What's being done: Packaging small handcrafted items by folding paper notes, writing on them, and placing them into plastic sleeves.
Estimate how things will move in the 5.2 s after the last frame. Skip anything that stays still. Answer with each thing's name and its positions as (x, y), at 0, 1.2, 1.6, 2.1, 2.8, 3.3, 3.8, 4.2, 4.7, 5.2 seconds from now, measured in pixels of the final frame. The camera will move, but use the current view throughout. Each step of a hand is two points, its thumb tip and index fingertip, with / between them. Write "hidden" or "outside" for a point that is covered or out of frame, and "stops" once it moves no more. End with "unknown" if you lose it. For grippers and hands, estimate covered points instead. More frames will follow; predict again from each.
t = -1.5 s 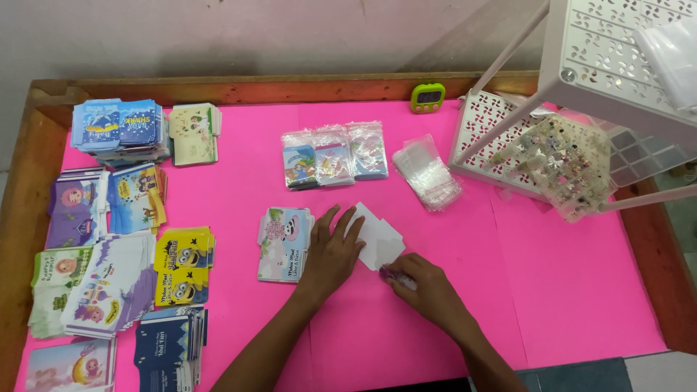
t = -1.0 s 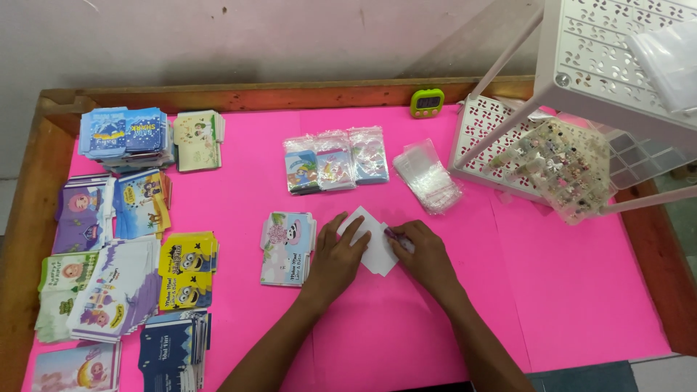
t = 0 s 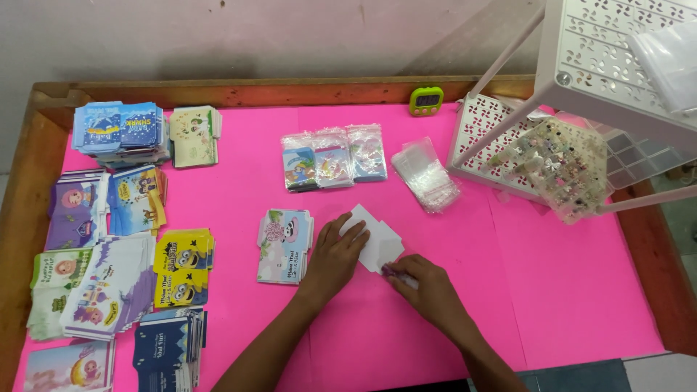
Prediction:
small purple pen-like tool: (402, 278) (404, 239) (404, 243) (414, 256) (394, 233) (393, 234) (401, 277) (399, 280) (396, 233) (393, 236)
left hand: (353, 245)/(365, 233) (371, 252)/(370, 233) stops
right hand: (388, 279)/(386, 271) (395, 240)/(395, 230) (395, 245)/(398, 236) (406, 260)/(409, 250) (390, 236)/(388, 227) (387, 236)/(386, 226) (389, 279)/(385, 269) (387, 283)/(385, 271) (388, 234)/(387, 223) (385, 238)/(386, 227)

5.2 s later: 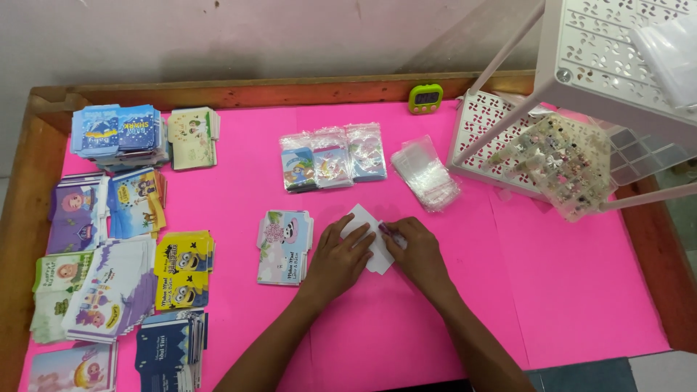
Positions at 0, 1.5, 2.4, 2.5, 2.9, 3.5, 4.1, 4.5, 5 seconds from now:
small purple pen-like tool: (393, 235) (399, 236) (410, 269) (414, 263) (409, 254) (393, 231) (392, 283) (397, 283) (395, 233)
right hand: (385, 237)/(386, 227) (391, 238)/(390, 227) (398, 272)/(400, 261) (404, 264)/(408, 255) (397, 256)/(399, 246) (386, 233)/(386, 224) (380, 284)/(379, 276) (385, 284)/(383, 274) (388, 235)/(387, 225)

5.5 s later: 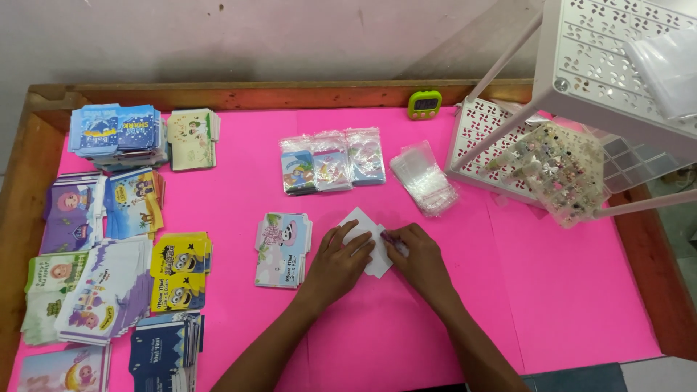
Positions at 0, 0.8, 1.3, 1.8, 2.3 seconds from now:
small purple pen-like tool: (395, 243) (399, 275) (395, 235) (405, 248) (409, 265)
right hand: (388, 247)/(388, 236) (386, 276)/(391, 270) (386, 237)/(388, 227) (396, 250)/(399, 242) (403, 268)/(403, 256)

